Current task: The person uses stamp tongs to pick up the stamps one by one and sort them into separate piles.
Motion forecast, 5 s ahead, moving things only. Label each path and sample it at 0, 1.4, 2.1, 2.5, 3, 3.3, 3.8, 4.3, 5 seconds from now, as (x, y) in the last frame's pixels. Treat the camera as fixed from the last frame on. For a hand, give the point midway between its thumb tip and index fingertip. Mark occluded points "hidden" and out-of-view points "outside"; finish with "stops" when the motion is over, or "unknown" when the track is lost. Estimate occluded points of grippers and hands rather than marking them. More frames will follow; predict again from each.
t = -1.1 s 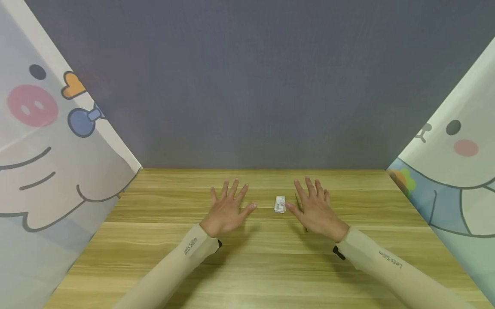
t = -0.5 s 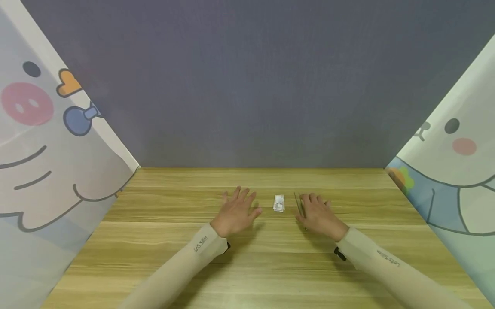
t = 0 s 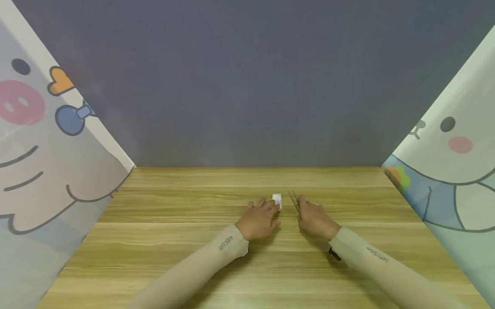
metal stamp tongs: (296, 206) (300, 196) (284, 184) (281, 185) (283, 184) (290, 178) (307, 175) (319, 176) (321, 179)
small white postage stamp: (277, 200) (277, 200) (277, 200) (269, 199) (269, 198) (274, 193) (288, 188) (301, 189) (307, 193)
left hand: (280, 218) (275, 220) (270, 222) stops
right hand: (301, 213) (299, 199) (280, 189) (276, 190) (278, 186) (286, 181) (303, 178) (315, 179) (320, 182)

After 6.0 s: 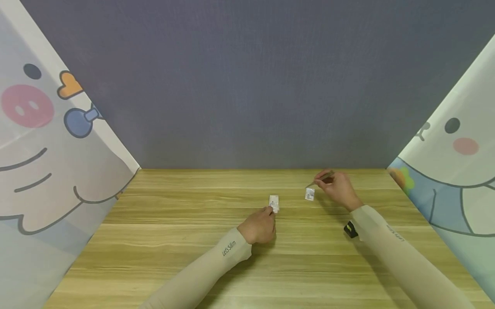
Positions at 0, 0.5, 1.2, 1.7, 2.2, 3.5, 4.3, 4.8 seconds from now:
metal stamp tongs: (319, 179) (305, 181) (289, 186) (288, 186) (289, 185) (287, 187) stops
right hand: (317, 183) (302, 187) (284, 192) (283, 191) (284, 190) (283, 191) (284, 191) (280, 191)

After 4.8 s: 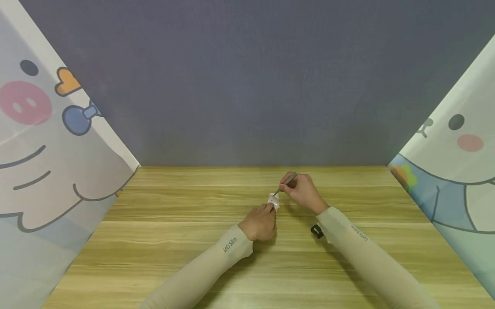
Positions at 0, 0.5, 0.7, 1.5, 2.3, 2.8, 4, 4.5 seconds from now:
metal stamp tongs: (285, 185) (284, 187) (284, 188) (295, 175) (296, 167) (274, 171) (238, 176) (255, 172)
small white postage stamp: (274, 199) (274, 199) (274, 199) (279, 192) (275, 183) (258, 188) (223, 196) (223, 197)
left hand: (275, 222) (275, 222) (275, 222) (275, 222) (267, 215) (250, 208) (225, 213) (224, 210)
right hand: (281, 189) (280, 191) (280, 191) (292, 176) (291, 169) (269, 173) (235, 178) (252, 175)

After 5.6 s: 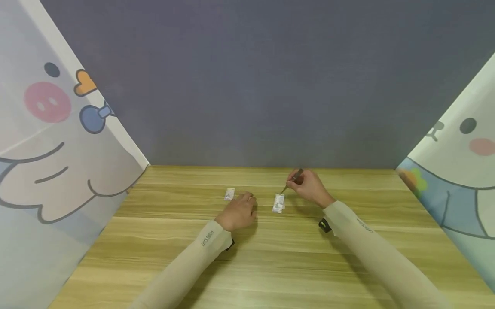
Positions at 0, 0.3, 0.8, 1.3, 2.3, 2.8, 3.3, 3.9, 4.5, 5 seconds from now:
metal stamp tongs: (292, 181) (294, 183) (293, 185) (295, 182) (315, 172) (329, 174) (332, 179) (331, 181) (333, 178) (323, 176)
small white postage stamp: (279, 202) (279, 202) (279, 202) (281, 199) (296, 188) (309, 189) (315, 195) stops
left hand: (255, 210) (269, 215) (276, 220) unknown
right hand: (288, 185) (291, 188) (290, 189) (291, 188) (311, 176) (325, 177) (330, 183) (331, 184) (332, 180) (321, 178)

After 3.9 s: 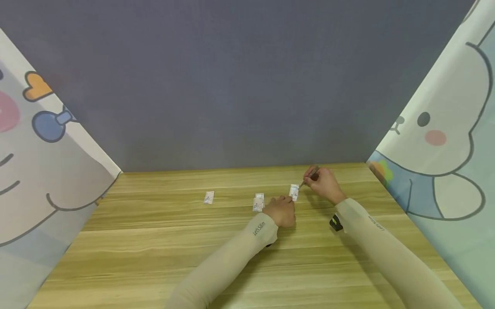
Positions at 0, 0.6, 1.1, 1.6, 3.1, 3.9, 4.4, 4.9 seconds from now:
metal stamp tongs: (308, 178) (309, 175) (300, 173) (284, 176) (269, 184) (269, 177) (256, 175) (236, 175)
small white postage stamp: (258, 201) (258, 201) (258, 201) (258, 201) (258, 201) (256, 195) (242, 193) (225, 193)
left hand: (296, 214) (295, 214) (280, 207) (260, 205) (255, 219) (248, 213) (235, 209) (216, 207)
right hand: (307, 181) (308, 176) (297, 176) (281, 181) (265, 188) (265, 181) (251, 179) (232, 178)

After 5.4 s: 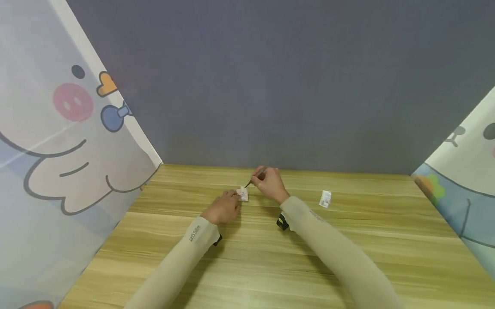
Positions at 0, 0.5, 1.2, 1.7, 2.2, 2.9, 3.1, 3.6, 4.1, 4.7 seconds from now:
metal stamp tongs: (255, 177) (249, 180) (258, 177) (285, 177) (300, 182) (303, 185) (303, 185) (307, 182) (324, 176) (339, 179)
small white postage stamp: (290, 203) (290, 203) (290, 203) (290, 203) (290, 203) (290, 203) (292, 202) (294, 199) (308, 193) (322, 196)
left hand: (239, 204) (239, 209) (240, 209) (254, 207) (281, 214) (287, 216) (287, 216) (288, 217) (289, 215) (309, 213)
right hand: (251, 180) (245, 183) (255, 178) (283, 181) (298, 186) (300, 189) (300, 189) (304, 185) (320, 179) (336, 182)

